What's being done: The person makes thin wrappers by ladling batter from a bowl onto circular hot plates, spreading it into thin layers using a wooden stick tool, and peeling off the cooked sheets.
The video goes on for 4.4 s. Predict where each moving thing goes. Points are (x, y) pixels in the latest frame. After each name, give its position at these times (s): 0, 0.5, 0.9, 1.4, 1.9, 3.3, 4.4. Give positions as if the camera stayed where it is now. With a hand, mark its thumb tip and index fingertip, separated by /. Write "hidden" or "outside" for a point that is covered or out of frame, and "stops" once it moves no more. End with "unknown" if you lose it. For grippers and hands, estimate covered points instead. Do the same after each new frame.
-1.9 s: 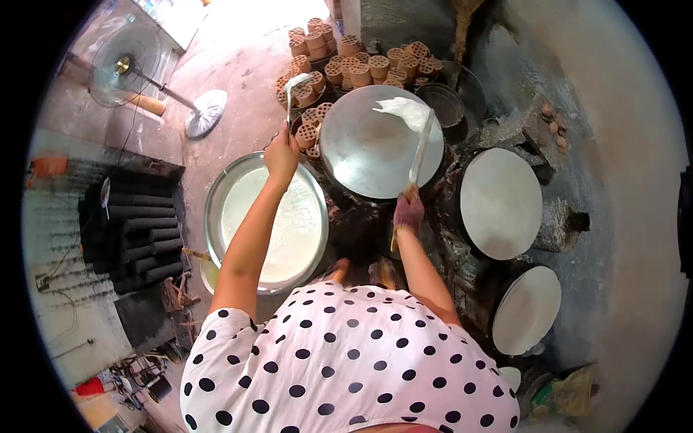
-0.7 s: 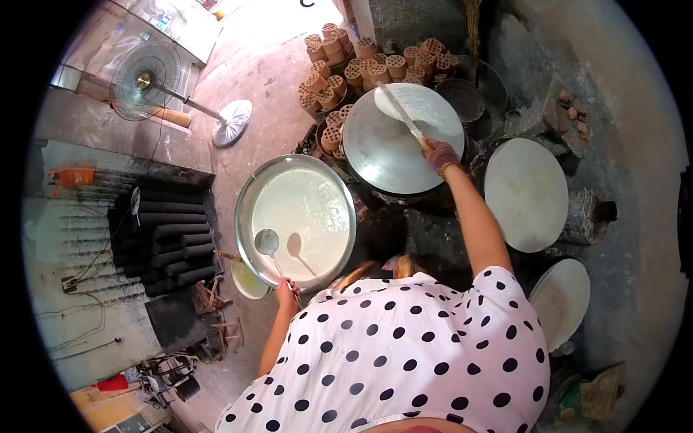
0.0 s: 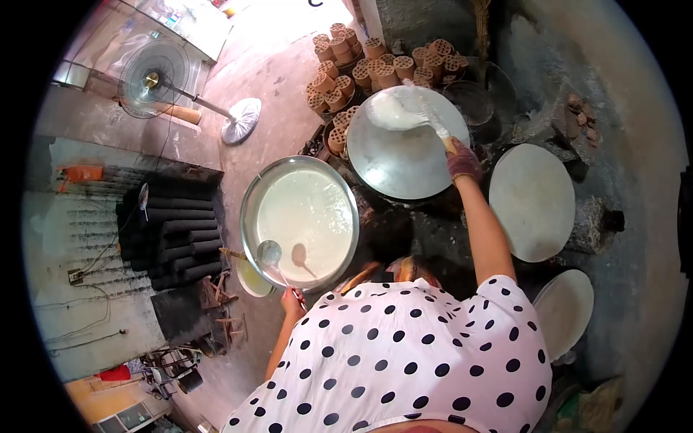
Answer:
metal ladle: (280, 274) (286, 277) (288, 278) (295, 292) (291, 288) (272, 279) (308, 246)
flat wooden spreading stick: (436, 126) (420, 134) (416, 133) (414, 156) (447, 181) (377, 210) (458, 189)
left hand: (289, 284)/(294, 288) (292, 286)/(296, 289) (296, 289)/(299, 292) (306, 305)/(310, 307) (298, 300)/(303, 303) (275, 292)/(279, 297) (314, 263)/(319, 269)
right hand: (440, 151)/(446, 138) (437, 156)/(438, 140) (435, 149)/(433, 134) (444, 164)/(439, 149) (476, 198)/(473, 183) (380, 227)/(378, 236) (464, 212)/(461, 221)

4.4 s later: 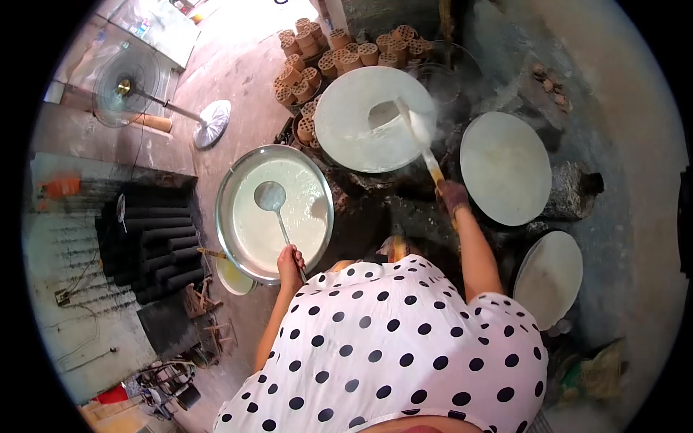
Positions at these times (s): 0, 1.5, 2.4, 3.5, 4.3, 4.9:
metal ladle: (283, 227) (324, 187) (313, 189) (452, 279) (503, 267) (498, 264)
flat wooden spreading stick: (428, 158) (401, 153) (387, 164) (504, 324) (583, 289) (602, 315)
thin round white wrapper: (549, 279) (549, 279) (549, 279) (549, 279) (537, 277) (561, 289)
left hand: (290, 244)/(295, 250) (322, 204)/(329, 203) (309, 197)/(320, 193) (431, 289)/(441, 286) (493, 281)/(495, 275) (486, 277)/(491, 272)
right hand: (437, 180)/(435, 190) (419, 178)/(418, 166) (394, 181)/(391, 165) (488, 329)/(492, 326) (575, 294)/(575, 297) (579, 327)/(575, 332)

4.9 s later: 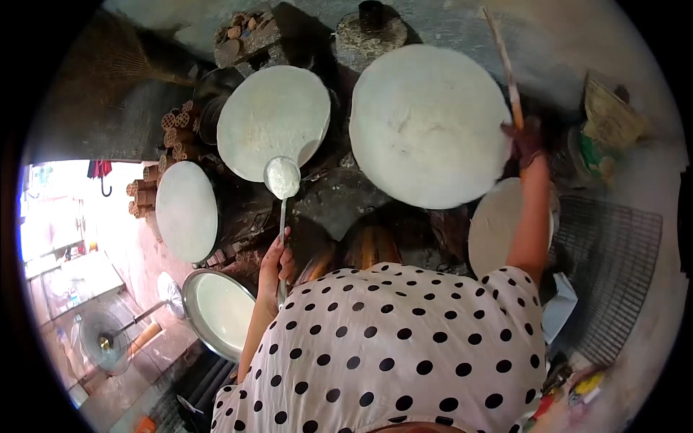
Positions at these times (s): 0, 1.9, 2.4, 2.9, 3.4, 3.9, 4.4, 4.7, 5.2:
metal ladle: (283, 222) (354, 385) (315, 353) (280, 334) (236, 369) (240, 332) (223, 342) (157, 398) (203, 367)
flat wooden spreading stick: (511, 87) (544, 330) (529, 276) (485, 251) (246, 303) (243, 336) (244, 342) (169, 374) (239, 342)
thin round white wrapper: (430, 127) (520, 384) stops
left hand: (280, 245)/(288, 232) (350, 400)/(356, 388) (310, 369)/(318, 358) (282, 347)/(286, 337) (245, 376)/(241, 367) (243, 335)/(245, 334) (222, 341)/(224, 339) (161, 402)/(156, 392) (211, 376)/(209, 366)
right hand: (501, 128)/(506, 136) (497, 351)/(501, 349) (509, 278)/(507, 279) (473, 247)/(472, 249) (272, 318)/(275, 311) (247, 337)/(247, 328) (253, 349)/(247, 338) (187, 383)/(179, 373) (270, 353)/(252, 346)

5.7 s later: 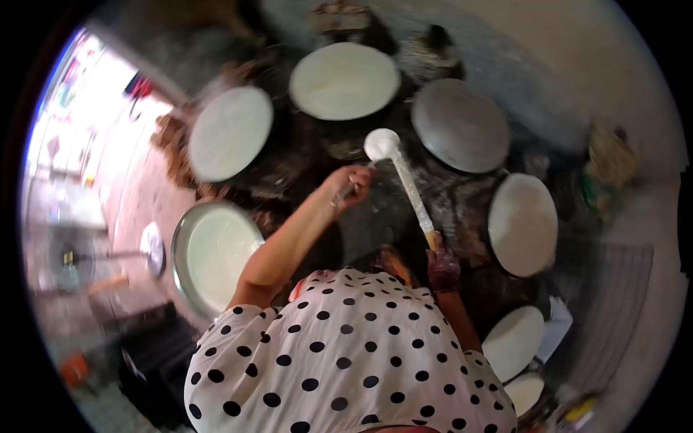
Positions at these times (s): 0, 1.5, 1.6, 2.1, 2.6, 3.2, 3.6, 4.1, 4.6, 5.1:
metal ladle: (365, 170) (411, 92) (400, 95) (396, 106) (395, 122) (393, 133) (391, 135) (387, 137) (380, 153) (374, 171)
flat wooden spreading stick: (420, 211) (489, 151) (488, 160) (494, 141) (488, 126) (487, 129) (487, 122) (466, 129) (470, 137) (471, 137)
left hand: (363, 168)/(374, 166) (402, 103)/(411, 104) (392, 106)/(400, 105) (389, 119)/(397, 117) (390, 135)/(396, 132) (387, 150)/(392, 145) (386, 150)/(392, 146) (383, 150)/(389, 146) (378, 168)/(384, 163) (372, 187)/(377, 183)
right hand: (431, 251)/(439, 238) (477, 163)/(482, 162) (474, 173)/(479, 176) (489, 157)/(490, 156) (492, 147)/(493, 142) (486, 148)/(489, 145) (490, 142)/(495, 136) (484, 154)/(485, 144) (492, 156)/(489, 147) (496, 157)/(493, 145)

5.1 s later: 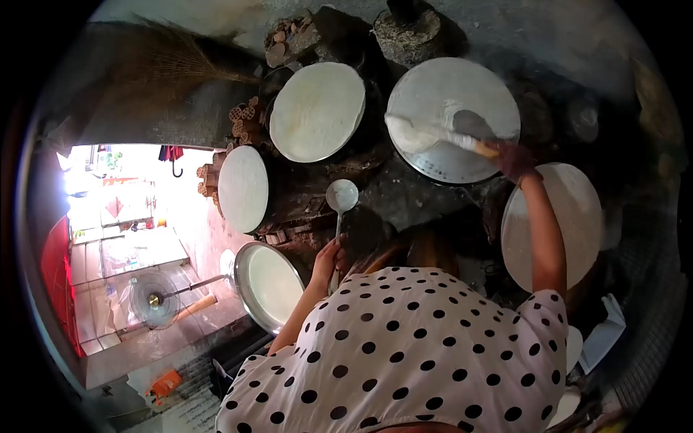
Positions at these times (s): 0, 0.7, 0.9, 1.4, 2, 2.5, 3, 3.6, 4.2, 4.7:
metal ladle: (338, 226) (303, 230) (293, 236) (299, 230) (328, 224) (339, 216) (340, 215) (399, 154) (368, 167) (314, 239)
flat wooden spreading stick: (457, 140) (447, 177) (388, 159) (444, 184) (467, 178) (482, 151) (487, 175) (481, 180) (436, 162) (463, 179)
left hand: (336, 245)/(343, 236) (300, 251)/(307, 243) (291, 257)/(299, 247) (295, 251)/(304, 242) (321, 242)/(332, 234) (333, 236)/(344, 227) (332, 235)/(344, 226) (396, 163)/(404, 164) (361, 176)/(376, 171) (307, 247)/(317, 245)
right hand: (496, 158)/(491, 141) (434, 193)/(432, 197) (387, 174)/(393, 183) (436, 190)/(429, 194) (458, 200)/(457, 207) (480, 167)/(473, 169) (475, 186)/(486, 176) (477, 211)/(489, 201) (441, 188)/(445, 179) (466, 204)/(476, 198)

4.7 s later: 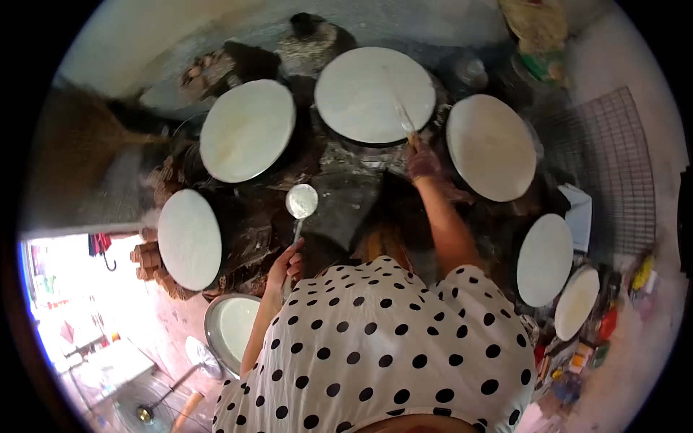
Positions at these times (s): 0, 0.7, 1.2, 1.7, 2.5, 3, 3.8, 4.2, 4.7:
metal ladle: (297, 235) (219, 269) (234, 277) (355, 256) (492, 290) (371, 365) (257, 336) (268, 334) (189, 432)
flat wooden spreading stick: (408, 129) (210, 175) (427, 213) (627, 265) (567, 332) (511, 271) (276, 340) (294, 336) (204, 398)
thin round wrapper with golden center: (247, 130) (247, 130) (247, 111) (621, 187) (585, 308) (565, 351) hidden hidden hidden
left hand: (293, 247)/(302, 241) (224, 289)/(227, 273) (242, 294)/(244, 281) (348, 277)/(357, 264) (485, 301)/(489, 293) (373, 382)/(376, 367) (263, 339)/(267, 338) (271, 336)/(274, 332) outside/(185, 425)
right hand: (420, 146)/(424, 140) (235, 180)/(241, 166) (247, 101)/(253, 92) (633, 251)/(628, 241) (571, 319)/(568, 315) (496, 285)/(492, 284) (283, 340)/(281, 331) (304, 341)/(296, 331) (236, 405)/(217, 395)

